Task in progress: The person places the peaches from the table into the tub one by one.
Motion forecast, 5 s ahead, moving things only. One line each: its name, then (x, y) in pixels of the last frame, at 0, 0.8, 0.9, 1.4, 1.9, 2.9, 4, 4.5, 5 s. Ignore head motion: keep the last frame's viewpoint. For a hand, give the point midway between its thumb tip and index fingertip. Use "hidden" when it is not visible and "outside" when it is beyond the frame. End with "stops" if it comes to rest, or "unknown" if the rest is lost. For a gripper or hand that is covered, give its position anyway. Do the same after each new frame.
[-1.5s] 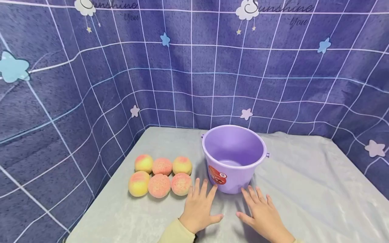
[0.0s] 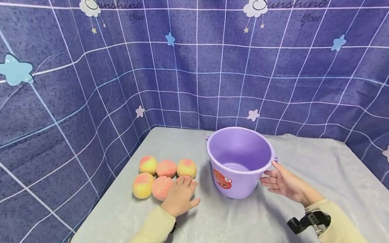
pink and pale yellow peach: (185, 187) (186, 187) (186, 187) (186, 188) (186, 187) (187, 182) (189, 178) (189, 170) (192, 163)
left hand: (194, 192) (184, 188) (185, 189) (184, 188) (184, 189) (185, 182) (187, 180) (186, 170) (189, 163)

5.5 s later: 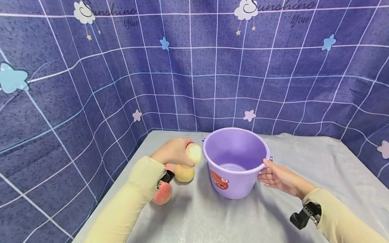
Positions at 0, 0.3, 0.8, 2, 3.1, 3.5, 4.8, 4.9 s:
pink and pale yellow peach: (191, 154) (194, 149) (200, 146) (218, 138) (232, 133) (233, 139) (235, 142) (235, 143)
left hand: (188, 155) (191, 151) (198, 145) (215, 137) (229, 132) (231, 140) (233, 145) (233, 145)

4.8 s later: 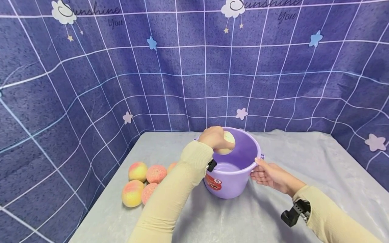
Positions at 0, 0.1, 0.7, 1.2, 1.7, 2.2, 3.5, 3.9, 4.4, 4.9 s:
pink and pale yellow peach: (225, 142) (225, 143) (229, 171) stops
left hand: (223, 145) (223, 145) (223, 144) (221, 146) (223, 141) (214, 143) (181, 164) (172, 176) (159, 181) (153, 190)

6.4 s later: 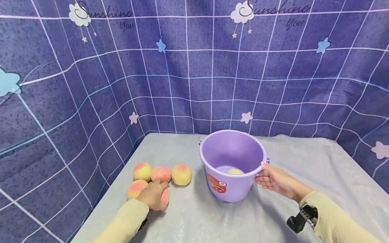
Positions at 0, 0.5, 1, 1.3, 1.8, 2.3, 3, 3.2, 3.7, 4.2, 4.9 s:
speckled pink peach: (159, 197) (159, 197) (159, 197) (158, 197) (160, 196) (161, 191) (164, 184) (165, 182) (166, 176) (169, 173) (175, 167)
left hand: (163, 198) (164, 198) (162, 199) (162, 196) (163, 195) (164, 189) (166, 182) (167, 180) (169, 175) (170, 171) (177, 167)

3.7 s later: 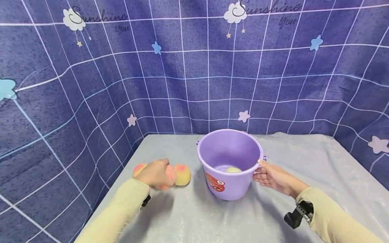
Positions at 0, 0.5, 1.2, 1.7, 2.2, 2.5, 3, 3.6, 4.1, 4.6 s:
speckled pink peach: (164, 177) (166, 174) (171, 168) (177, 161) (186, 151) (190, 146) (208, 136) (221, 132) (226, 137) (223, 139)
left hand: (167, 176) (168, 172) (174, 167) (179, 159) (186, 150) (191, 144) (209, 135) (221, 132) (225, 138) (223, 141)

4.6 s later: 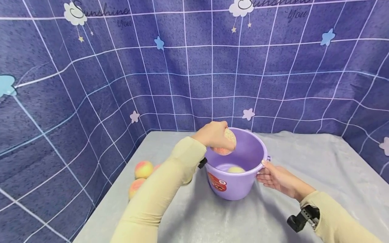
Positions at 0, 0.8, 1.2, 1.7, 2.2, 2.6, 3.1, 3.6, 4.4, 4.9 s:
speckled pink peach: (224, 142) (221, 140) (220, 142) (227, 143) (238, 145) (240, 147) (228, 167) stops
left hand: (226, 141) (228, 141) (228, 142) (230, 142) (234, 147) (235, 149) (236, 145) (234, 144) (208, 148) (200, 152)

